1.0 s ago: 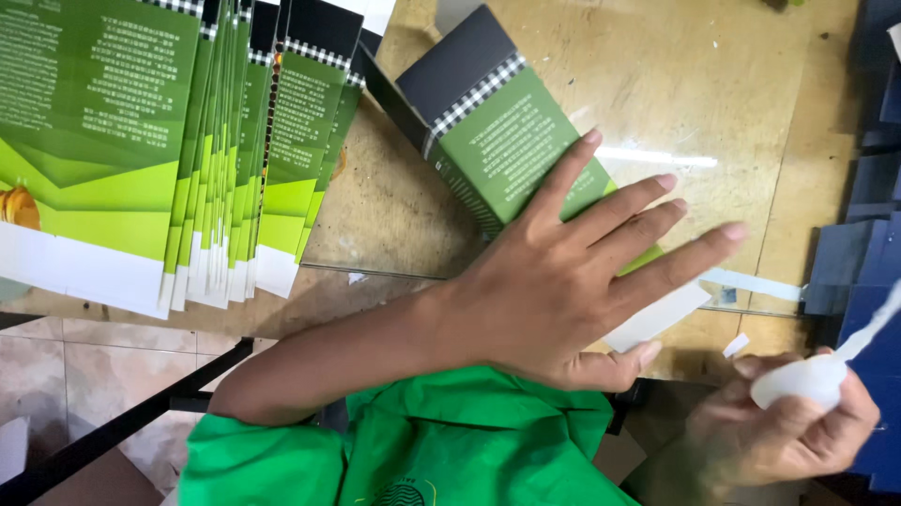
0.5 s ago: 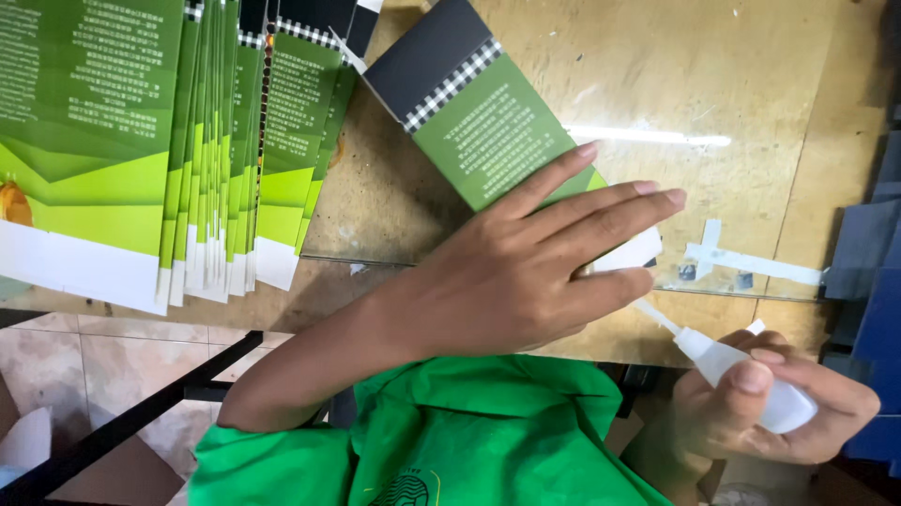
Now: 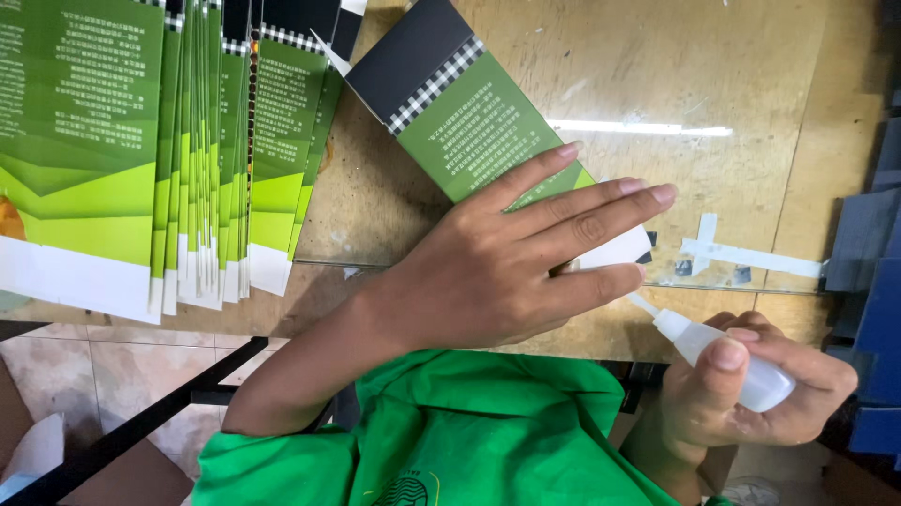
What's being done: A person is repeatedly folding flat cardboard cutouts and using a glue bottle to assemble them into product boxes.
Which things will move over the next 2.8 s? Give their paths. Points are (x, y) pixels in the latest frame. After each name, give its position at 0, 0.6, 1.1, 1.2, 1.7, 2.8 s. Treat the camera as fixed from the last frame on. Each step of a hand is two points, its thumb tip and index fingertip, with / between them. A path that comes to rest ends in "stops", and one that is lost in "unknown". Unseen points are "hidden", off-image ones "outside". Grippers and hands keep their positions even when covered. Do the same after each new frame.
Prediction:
green cardboard box: (493, 148) (491, 146) (496, 147) (490, 143) (501, 140) (469, 157)
white glue bottle: (728, 363) (871, 342) (778, 258) stops
left hand: (626, 279)/(619, 277) (619, 280)/(618, 281) (613, 279)/(621, 276) (612, 283)/(621, 279) (627, 289)/(649, 267) (609, 289)/(617, 273)
right hand: (737, 342)/(756, 352) outside/(853, 351) (755, 259)/(835, 240) (819, 346)/(856, 340) (597, 306)/(599, 306) (586, 300)/(584, 295)

